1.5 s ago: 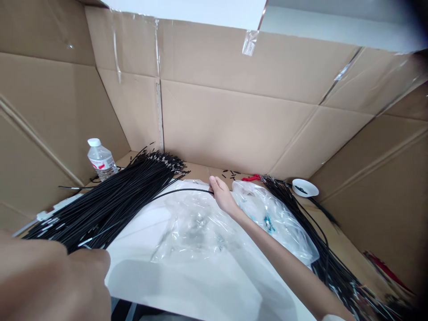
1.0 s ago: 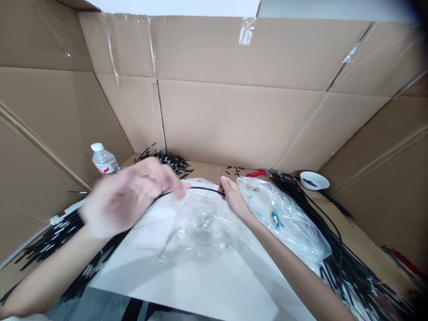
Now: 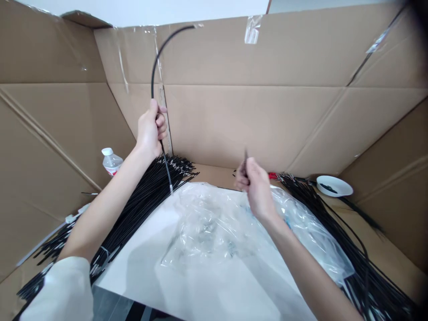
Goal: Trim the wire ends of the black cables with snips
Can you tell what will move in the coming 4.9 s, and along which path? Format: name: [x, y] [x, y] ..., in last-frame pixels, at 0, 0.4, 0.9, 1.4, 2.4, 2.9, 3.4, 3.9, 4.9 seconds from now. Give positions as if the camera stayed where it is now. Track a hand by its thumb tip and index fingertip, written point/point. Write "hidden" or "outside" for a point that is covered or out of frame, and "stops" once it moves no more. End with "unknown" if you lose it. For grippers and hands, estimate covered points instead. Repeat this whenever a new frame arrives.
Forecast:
black cable: [152, 87] [164, 149] [171, 179] [155, 187] [154, 187] [154, 186] [155, 190] [153, 186] [155, 189]
black metal snips: [245, 162] [233, 183] [247, 176] [249, 177] [241, 175] [239, 178] [237, 181] [241, 176] [238, 177]
left hand: [152, 97]/[164, 113] [159, 143]/[168, 146] [160, 176]/[170, 175] [218, 177]/[218, 178] [215, 174]/[215, 176] [218, 178]/[220, 182] [217, 179]/[217, 182] [218, 177]/[218, 179] [218, 174]/[218, 178]
right hand: [248, 155]/[243, 173] [219, 185]/[222, 190] [232, 173]/[229, 180] [228, 173]/[230, 180] [225, 173]/[223, 181] [219, 178]/[222, 184] [222, 177]/[223, 185] [222, 175]/[223, 182] [219, 176]/[220, 183]

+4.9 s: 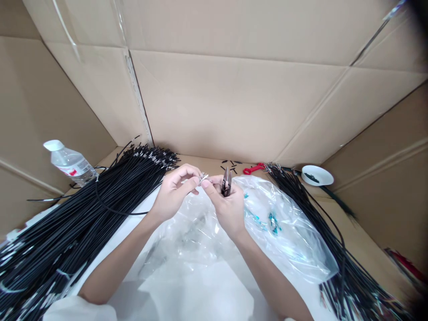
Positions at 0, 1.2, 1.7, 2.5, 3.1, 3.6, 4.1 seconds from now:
black cable: [109, 209] [103, 206] [104, 209] [104, 210] [111, 195] [108, 157] [92, 170]
black metal snips: [227, 181] [225, 182] [222, 180] [222, 178] [232, 190] [217, 209] [204, 208]
left hand: [201, 178]/[201, 182] [203, 184]/[199, 185] [199, 180]/[196, 182] [197, 176]/[194, 177] [180, 183]/[182, 183] [170, 192]/[174, 198] [165, 194]/[166, 203]
right hand: [202, 181]/[205, 188] [202, 182]/[202, 184] [203, 181]/[204, 185] [200, 182]/[204, 190] [236, 178]/[217, 188] [213, 198]/[214, 220] [202, 202]/[202, 219]

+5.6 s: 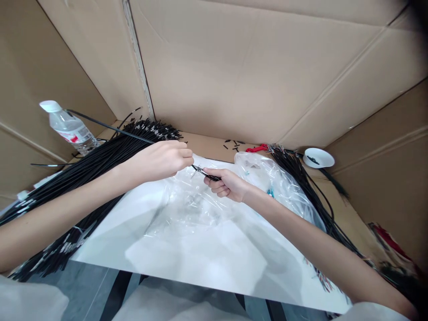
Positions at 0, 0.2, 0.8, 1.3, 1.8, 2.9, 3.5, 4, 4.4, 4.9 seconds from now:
black cable: [120, 131] [121, 130] [129, 139] [132, 140] [131, 143] [133, 143] [137, 139] stops
black metal snips: [209, 176] [205, 177] [204, 179] [205, 182] [204, 183] stops
left hand: [179, 158]/[181, 167] [181, 159]/[180, 168] [185, 166]/[184, 170] [185, 170]/[186, 173] [186, 171]/[186, 173] [185, 172]/[185, 175] [188, 172]/[187, 174] stops
right hand: [203, 169]/[210, 182] [201, 171]/[208, 183] [199, 175]/[207, 184] [200, 177]/[207, 186] [200, 179]/[206, 186] [195, 179]/[205, 186] [197, 180]/[206, 189] stops

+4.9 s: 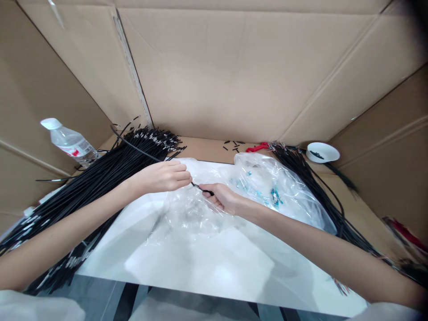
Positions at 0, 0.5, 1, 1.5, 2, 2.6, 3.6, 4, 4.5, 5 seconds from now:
black cable: [136, 148] [134, 148] [157, 112] [185, 109] [194, 95] [206, 96] [201, 95] [201, 98] [195, 99] [188, 95]
black metal snips: [204, 190] [207, 186] [210, 186] [212, 187] [212, 187] [212, 186] [209, 187] [209, 188] [209, 190] [206, 190]
left hand: [188, 178]/[187, 181] [184, 174]/[187, 178] [177, 164]/[186, 174] [189, 168]/[191, 178] [194, 174]/[193, 178] [198, 173]/[197, 177] [194, 175]/[194, 177] [194, 177]/[193, 180] [194, 178]/[195, 179] [189, 179]/[192, 182]

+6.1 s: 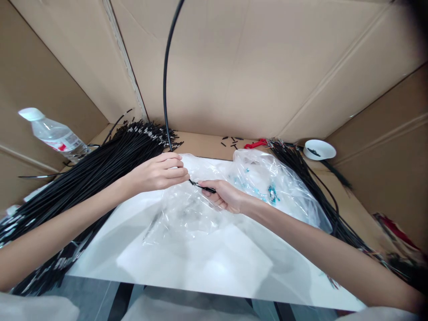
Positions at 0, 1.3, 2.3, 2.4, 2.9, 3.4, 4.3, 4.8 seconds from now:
black cable: [165, 85] [171, 82] [151, 80] [147, 80] [150, 86] [139, 94] [148, 83] [156, 87]

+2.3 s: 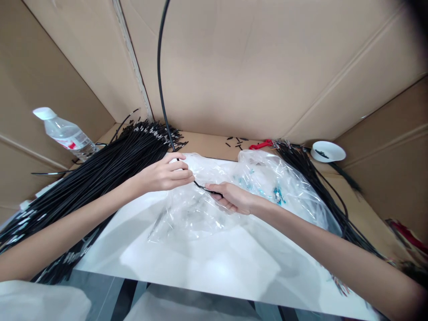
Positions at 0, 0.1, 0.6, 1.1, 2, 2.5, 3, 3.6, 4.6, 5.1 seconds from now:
black cable: [160, 80] [156, 80] [159, 86] [148, 94] [157, 83] [165, 87] [149, 87] [141, 91] [151, 93] [152, 90]
black metal snips: [211, 192] [212, 192] [210, 191] [209, 187] [212, 190] [214, 192] [214, 187] [213, 183] [211, 186] [210, 186]
right hand: [205, 184]/[220, 196] [205, 184]/[220, 196] [203, 184]/[218, 194] [200, 179]/[216, 190] [204, 183]/[222, 194] [204, 185]/[222, 194] [207, 181]/[223, 191] [206, 175]/[220, 189] [204, 179]/[217, 191] [202, 179]/[215, 191]

